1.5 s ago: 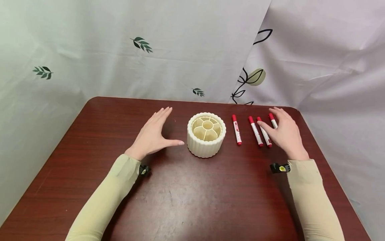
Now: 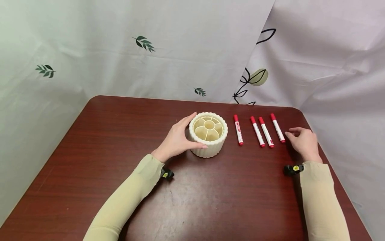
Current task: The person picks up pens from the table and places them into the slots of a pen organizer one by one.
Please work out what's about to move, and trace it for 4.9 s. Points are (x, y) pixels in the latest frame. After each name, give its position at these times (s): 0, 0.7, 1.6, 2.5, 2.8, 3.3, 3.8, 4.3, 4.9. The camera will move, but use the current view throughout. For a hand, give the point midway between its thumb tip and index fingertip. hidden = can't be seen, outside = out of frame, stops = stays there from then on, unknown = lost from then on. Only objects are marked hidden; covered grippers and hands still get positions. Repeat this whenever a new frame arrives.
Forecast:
red and white marker: (277, 128) (274, 127) (280, 106) (256, 103) (247, 107) (229, 110) (221, 114) (221, 118) (214, 116)
right hand: (288, 132) (276, 133) (286, 111) (268, 100) (258, 102) (233, 103) (221, 110) (218, 115) (226, 112)

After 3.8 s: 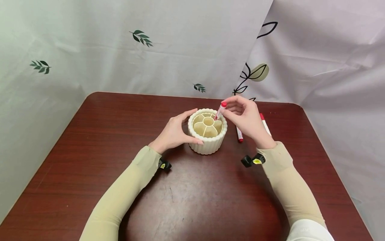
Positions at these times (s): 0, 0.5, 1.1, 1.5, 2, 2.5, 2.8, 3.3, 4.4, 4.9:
red and white marker: (266, 126) (266, 126) (266, 126) (266, 126) (266, 126) (266, 126) (266, 126) (266, 129) (267, 116) (263, 103)
right hand: (220, 107) (217, 112) (226, 109) (243, 107) (265, 112) (272, 119) (272, 125) (269, 134) (272, 122) (269, 112)

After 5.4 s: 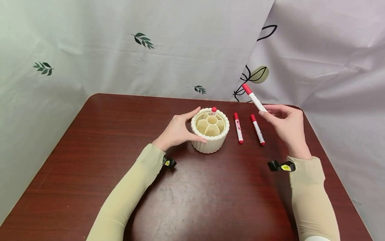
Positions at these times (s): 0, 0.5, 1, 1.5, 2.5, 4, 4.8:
red and white marker: (256, 100) (253, 104) (247, 107) (232, 110) (224, 114) (221, 112) (221, 112)
right hand: (262, 109) (262, 106) (255, 102) (234, 104) (222, 113) (258, 120) (258, 135)

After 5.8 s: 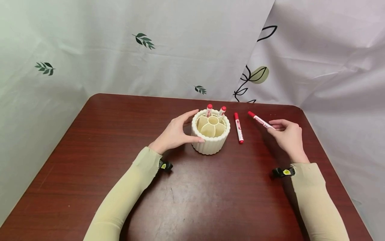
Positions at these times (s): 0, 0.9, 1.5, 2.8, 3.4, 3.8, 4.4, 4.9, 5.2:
red and white marker: (263, 123) (262, 112) (259, 106) (236, 112) (229, 116) (227, 119) stops
right hand: (269, 125) (273, 110) (272, 101) (240, 105) (227, 114) (224, 119) (232, 115) (243, 117) (247, 119)

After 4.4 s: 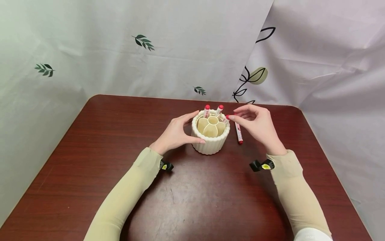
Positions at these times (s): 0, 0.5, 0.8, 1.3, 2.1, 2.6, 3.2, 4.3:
red and white marker: (239, 131) (239, 131) (239, 131) (239, 131) (237, 129) (237, 127) (238, 126) (249, 112)
right hand: (231, 115) (243, 117) (246, 119) (244, 123) (239, 133) (239, 135) (242, 133) (255, 118)

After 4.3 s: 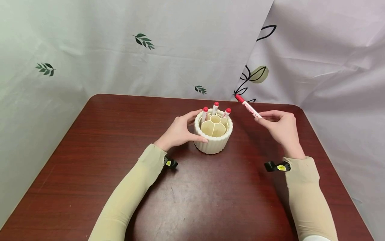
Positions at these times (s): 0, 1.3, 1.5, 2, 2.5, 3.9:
red and white marker: (250, 108) (263, 104) (264, 104) (258, 108) (243, 116) (230, 122)
right hand: (256, 116) (275, 101) (277, 100) (270, 103) (251, 110) (225, 121)

